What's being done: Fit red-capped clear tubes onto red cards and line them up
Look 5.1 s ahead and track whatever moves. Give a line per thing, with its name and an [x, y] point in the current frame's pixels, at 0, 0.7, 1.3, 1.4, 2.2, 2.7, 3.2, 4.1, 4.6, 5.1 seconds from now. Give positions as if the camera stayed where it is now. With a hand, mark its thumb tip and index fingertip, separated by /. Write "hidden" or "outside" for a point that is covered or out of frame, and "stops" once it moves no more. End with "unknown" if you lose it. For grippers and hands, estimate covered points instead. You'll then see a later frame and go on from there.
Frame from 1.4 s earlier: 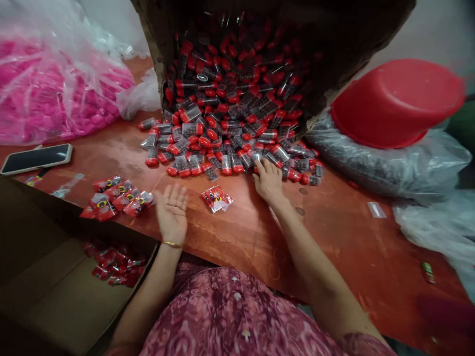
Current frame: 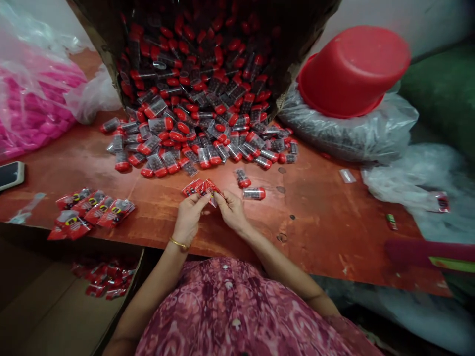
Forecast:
red-capped clear tube: [254, 194] [260, 199] [241, 216] [243, 211] [236, 213] [236, 210] [235, 199] [238, 195] [243, 214] [237, 210]
red printed card sleeve: [210, 191] [213, 192] [219, 197] [218, 198] [166, 172] [164, 172] [187, 173] [212, 195] [216, 200] [219, 198]
left hand: [215, 193]/[211, 195] [215, 192]/[213, 197] [223, 197]/[220, 201] [223, 197]/[220, 202] [220, 194]/[218, 198] [166, 173]/[160, 181] [192, 175]/[190, 178] [216, 192]/[212, 197] [219, 195]/[215, 201] [228, 202]/[222, 198]
right hand: [216, 193]/[215, 204] [259, 204]/[263, 201] [240, 218]/[241, 219] [242, 214]/[241, 213] [236, 218]/[235, 215] [235, 211]/[236, 212] [236, 199]/[239, 195] [238, 199]/[241, 195] [242, 217]/[244, 217] [236, 214]/[236, 213]

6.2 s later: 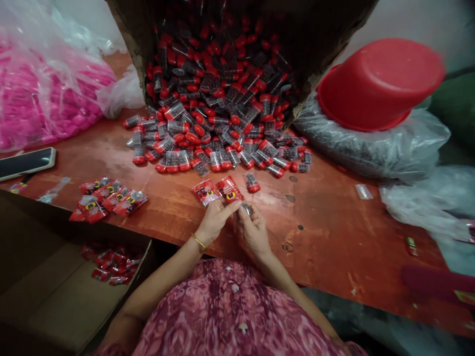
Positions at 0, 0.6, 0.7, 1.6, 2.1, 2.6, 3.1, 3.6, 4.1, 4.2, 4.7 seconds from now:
red-capped clear tube: [239, 201] [183, 194] [141, 195] [156, 198] stops
red printed card sleeve: [230, 190] [177, 192] [136, 196] [156, 197] stops
red-capped clear tube: [252, 183] [252, 183] [249, 185] [230, 199] [246, 200] [244, 206] [253, 209] [245, 216] [244, 210] [245, 208] [235, 205]
red printed card sleeve: hidden [210, 192] [210, 192] [211, 193] [214, 191] [216, 191] [223, 194] [226, 196] [226, 192] [227, 193] [222, 194]
left hand: [242, 201]/[240, 203] [190, 196]/[193, 195] [158, 193]/[161, 193] [208, 193]/[209, 187] [219, 193]/[217, 193] [218, 189]/[214, 192] [223, 191]/[221, 195] [225, 192]/[223, 196] [232, 197]/[227, 196] [235, 199]/[229, 196] [231, 196]/[226, 196]
right hand: [239, 207]/[237, 207] [235, 189]/[233, 187] [248, 184]/[241, 180] [219, 199]/[221, 196] [221, 193]/[220, 206] [250, 205]/[239, 200] [255, 214]/[248, 206] [252, 226]/[243, 212] [245, 218]/[239, 205] [245, 217]/[240, 203] [239, 213]/[237, 199]

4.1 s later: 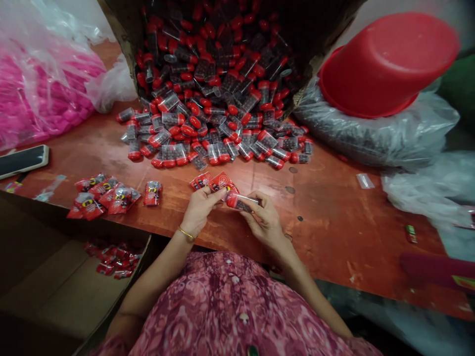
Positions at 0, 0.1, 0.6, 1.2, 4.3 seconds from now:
red-capped clear tube: [242, 203] [243, 201] [234, 198] [230, 192] [125, 213]
red printed card sleeve: [224, 186] [225, 187] [220, 188] [218, 183] [125, 213]
left hand: [230, 190]/[226, 190] [233, 192]/[227, 189] [229, 189]/[224, 189] [227, 184]/[223, 185] [219, 185]/[220, 184]
right hand: [244, 211]/[237, 198] [244, 210]/[238, 196] [237, 207]/[235, 192] [233, 202]/[235, 186] [223, 186]/[220, 177]

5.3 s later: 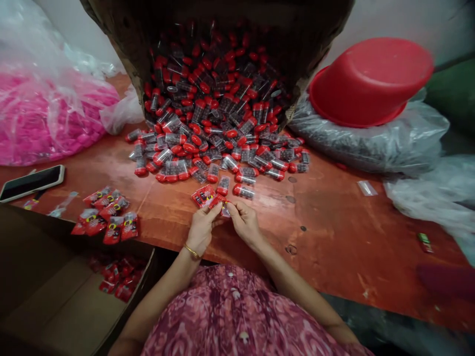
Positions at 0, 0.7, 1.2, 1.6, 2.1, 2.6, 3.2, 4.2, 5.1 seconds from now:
red-capped clear tube: [244, 192] [249, 206] [242, 209] [243, 209] [244, 210] [246, 209] [249, 228] [233, 212] [228, 210]
red printed card sleeve: [220, 205] [224, 202] [227, 204] [228, 204] [231, 206] [214, 200] [227, 206] [224, 200] [219, 197]
left hand: [225, 202]/[222, 203] [228, 198]/[224, 201] [230, 200]/[227, 204] [231, 199]/[229, 205] [233, 201]/[230, 207] [215, 193]/[214, 197] [228, 200]/[225, 204] [236, 206]/[229, 203] [233, 201]/[229, 203]
right hand: [231, 204]/[224, 211] [247, 208]/[246, 197] [238, 208]/[234, 206] [237, 209]/[234, 203] [237, 211]/[235, 202] [240, 211]/[244, 197] [252, 219]/[243, 225] [240, 208]/[240, 210] [237, 205]/[236, 208]

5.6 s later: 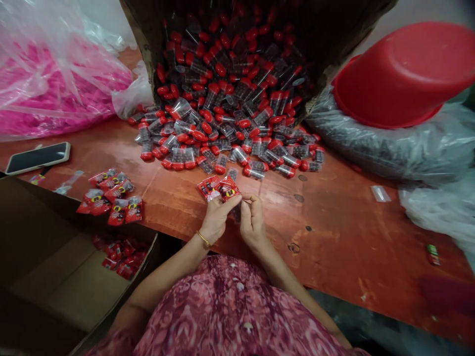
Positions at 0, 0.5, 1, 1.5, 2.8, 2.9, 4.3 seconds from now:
red-capped clear tube: [234, 205] [237, 212] [232, 201] [234, 205] [241, 213] [242, 214] [238, 206]
red printed card sleeve: [228, 189] [235, 200] [227, 185] [225, 187] [243, 204] [245, 203] [242, 188]
left hand: [243, 196]/[239, 197] [248, 209]/[244, 201] [238, 191]/[238, 190] [243, 194]/[243, 195] [251, 212]/[246, 217] [255, 214]/[248, 220] [237, 194]/[240, 200]
right hand: [243, 203]/[240, 198] [241, 191]/[238, 197] [238, 210]/[233, 208] [235, 213]/[232, 211] [252, 196]/[247, 194] [250, 191]/[246, 198] [249, 201]/[244, 198]

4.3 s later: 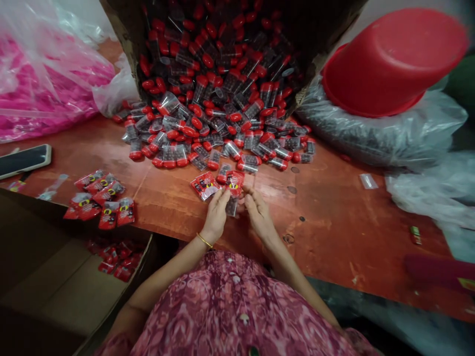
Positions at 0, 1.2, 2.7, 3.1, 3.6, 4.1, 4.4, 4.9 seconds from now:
red-capped clear tube: [232, 203] [254, 197] [259, 202] [254, 209] [247, 211] [235, 200] [227, 196] [141, 193]
red printed card sleeve: [235, 184] [229, 187] [225, 193] [228, 193] [230, 196] [229, 193] [223, 193] [141, 193]
left hand: [230, 190]/[234, 196] [238, 181]/[233, 189] [229, 188]/[225, 192] [232, 187]/[228, 191] [237, 195]/[232, 191] [238, 193]/[232, 195] [240, 201]/[237, 200] [129, 197]/[145, 191]
right hand: [242, 197]/[238, 194] [253, 202]/[254, 203] [259, 206]/[258, 199] [252, 215]/[250, 210] [240, 216]/[240, 211] [239, 207]/[240, 205] [235, 205]/[233, 199] [246, 176]/[245, 167]

